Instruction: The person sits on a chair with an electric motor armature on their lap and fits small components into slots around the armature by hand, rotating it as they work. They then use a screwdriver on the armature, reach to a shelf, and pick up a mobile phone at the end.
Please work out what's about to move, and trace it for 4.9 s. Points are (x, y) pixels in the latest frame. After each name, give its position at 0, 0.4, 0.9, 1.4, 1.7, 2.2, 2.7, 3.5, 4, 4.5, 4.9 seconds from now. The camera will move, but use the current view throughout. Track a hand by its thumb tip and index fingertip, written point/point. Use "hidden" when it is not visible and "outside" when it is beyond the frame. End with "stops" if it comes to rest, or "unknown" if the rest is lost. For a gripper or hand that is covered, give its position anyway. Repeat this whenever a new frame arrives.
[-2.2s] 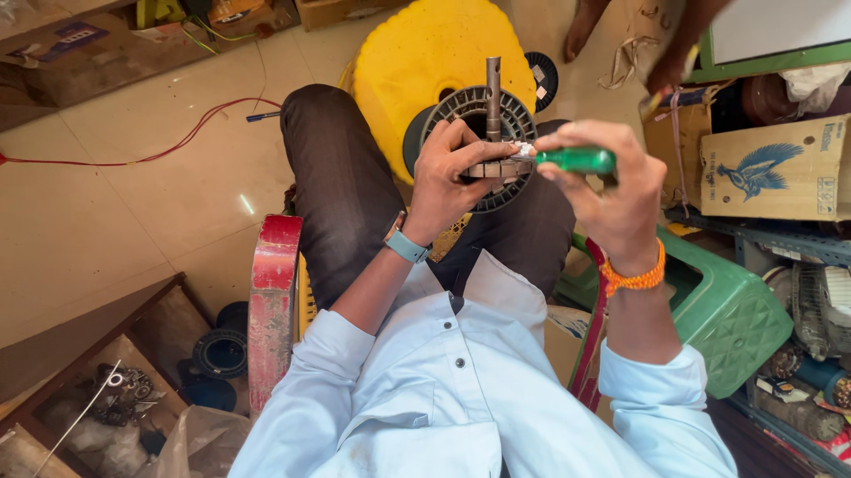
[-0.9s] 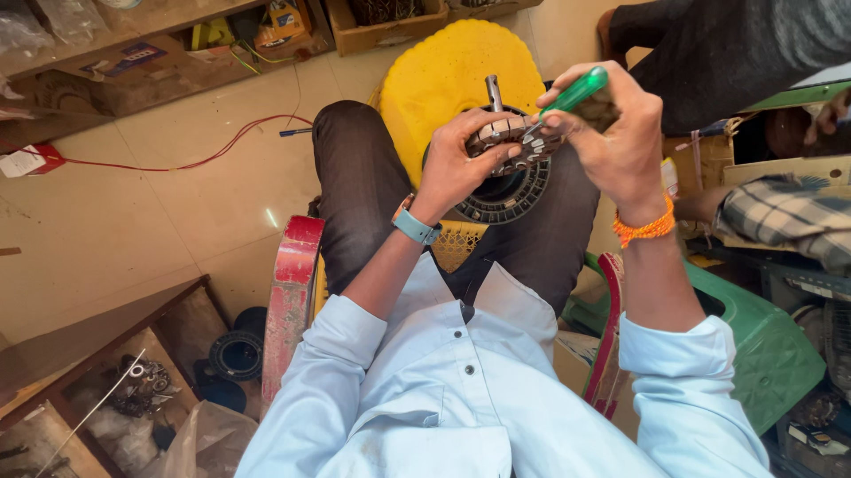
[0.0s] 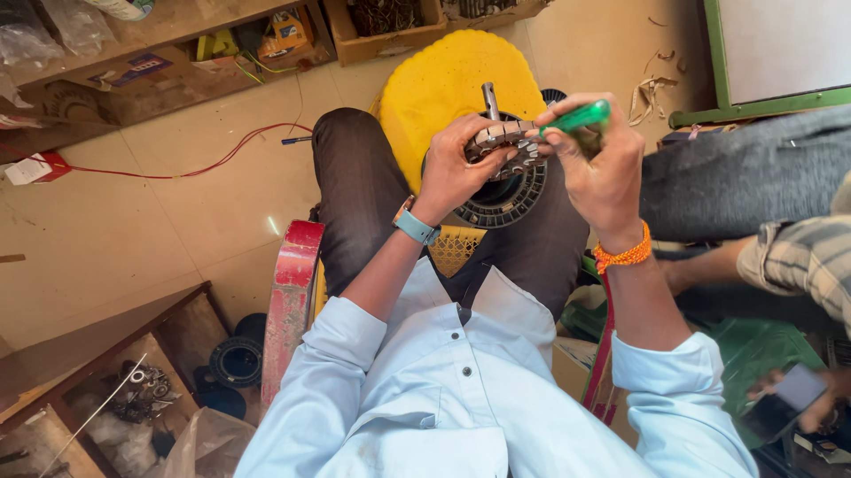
slotted motor armature with shaft: (505, 143) (502, 147) (511, 192) (514, 195) (514, 195) (508, 193) (507, 172) (507, 159) (506, 151) (510, 145) (508, 194)
green-handled screwdriver: (572, 121) (556, 152) (621, 239) (573, 230) (567, 207) (583, 199) (572, 149) (583, 151) (575, 134) (634, 151) (634, 224)
left hand: (511, 153)/(506, 130) (512, 161)/(511, 136) (507, 212)/(517, 161) (503, 218)/(524, 189) (506, 216)/(525, 188) (509, 212)/(521, 183) (516, 196)/(519, 163) (515, 177)/(513, 145) (514, 165)/(508, 139) (516, 160)/(507, 121) (504, 210)/(506, 180)
right hand: (546, 126)/(558, 110) (533, 153)/(545, 139) (595, 233)/(625, 222) (545, 222)/(565, 209) (542, 207)/(558, 195) (559, 198)/(579, 188) (550, 161)/(565, 148) (553, 154)/(571, 134) (547, 141)/(553, 129) (619, 156)/(619, 143) (631, 220)/(639, 211)

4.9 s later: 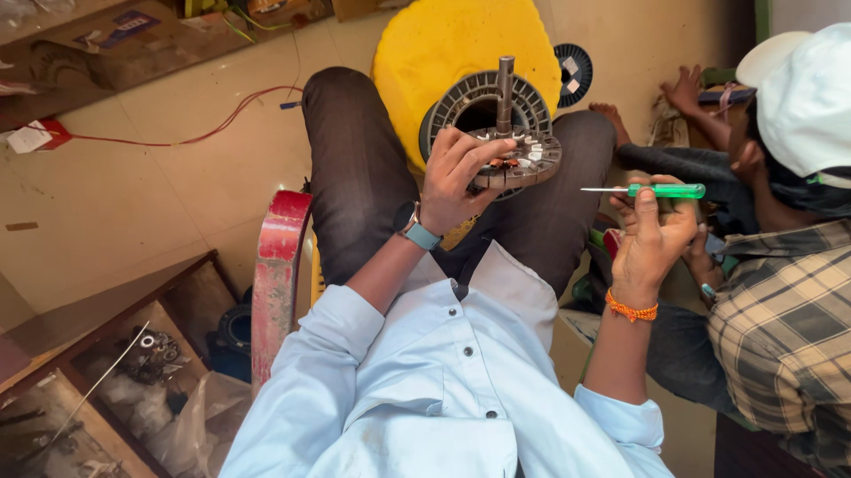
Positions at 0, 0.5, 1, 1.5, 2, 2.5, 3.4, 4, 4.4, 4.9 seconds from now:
slotted motor armature with shaft: (509, 158) (511, 159) (515, 158) (517, 157) (513, 154) (511, 104) (509, 102) (510, 100) (502, 97) (510, 98)
green-handled screwdriver: (649, 191) (640, 202) (564, 209) (587, 181) (599, 163) (693, 177) (591, 82) (580, 52) (539, 91) (589, 68)
left hand: (505, 176)/(507, 142) (501, 183)/(514, 149) (506, 184)/(525, 155) (515, 181)/(530, 156) (514, 171)/(522, 141) (507, 126)/(509, 66) (506, 119)/(506, 72) (513, 111)/(512, 75) (511, 107)/(506, 78) (516, 106)/(505, 79)
right hand: (646, 187)/(656, 177) (616, 199)/(642, 183) (537, 197)/(564, 185) (556, 175)/(581, 164) (584, 161)/(604, 145) (693, 171)/(703, 160) (563, 84)/(580, 65) (540, 69)/(560, 43) (511, 96)/(531, 82) (556, 75)/(567, 63)

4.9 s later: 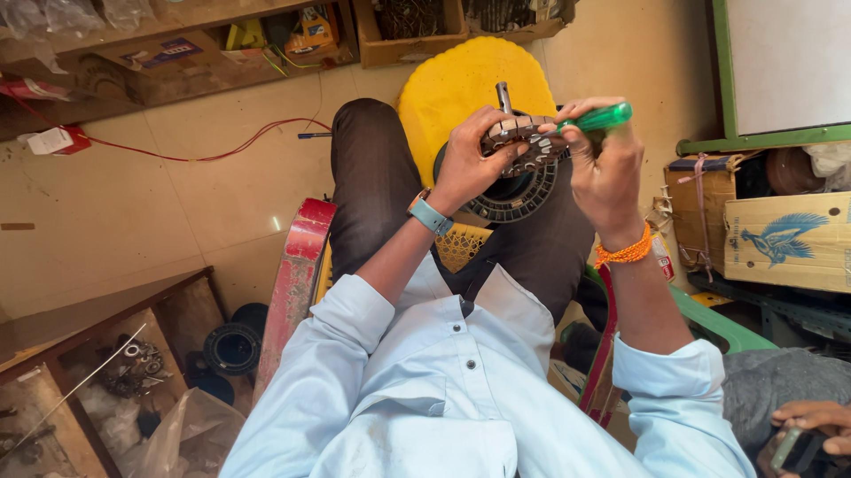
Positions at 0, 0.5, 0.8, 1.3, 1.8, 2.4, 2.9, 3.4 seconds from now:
slotted motor armature with shaft: (521, 141) (518, 142) (513, 143) (514, 144) (502, 142) stops
green-handled screwdriver: (592, 119) (646, 167) (639, 197) (630, 197) (626, 95) hidden hidden hidden
left hand: (524, 149)/(517, 125) (521, 151)/(518, 120) (512, 150)/(506, 125) (513, 148)/(507, 127) (433, 126)/(433, 128) (444, 141)/(452, 139) (440, 115)/(450, 127) (451, 104)/(452, 108)
right hand: (563, 123)/(573, 114) (626, 166)/(632, 156) (624, 194)/(625, 189) (614, 194)/(613, 189) (636, 102)/(620, 83) outside (665, 220)/(662, 214) (620, 207)/(613, 202)

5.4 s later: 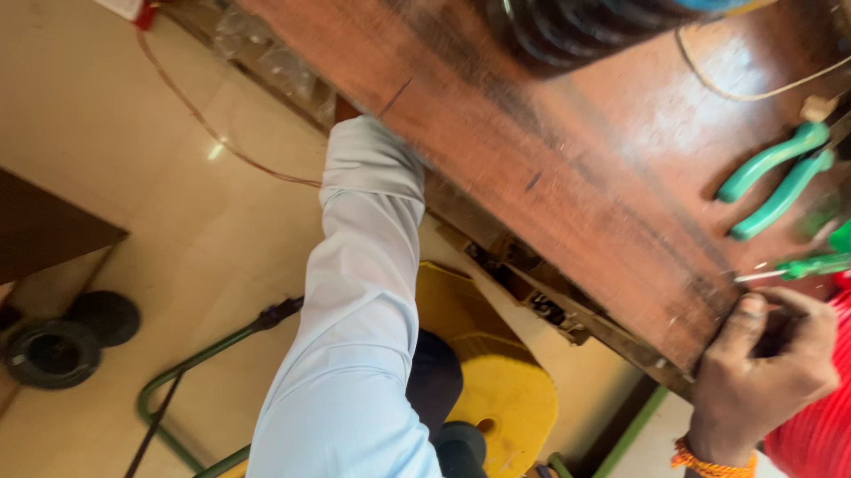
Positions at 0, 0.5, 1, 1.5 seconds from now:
black mobile phone: hidden hidden (372, 430) outside
left hand: (399, 9)/outside outside (357, 432)/(400, 398) outside
right hand: (755, 314)/(756, 312) (731, 282)/(727, 282) (516, 426)/(502, 398) outside

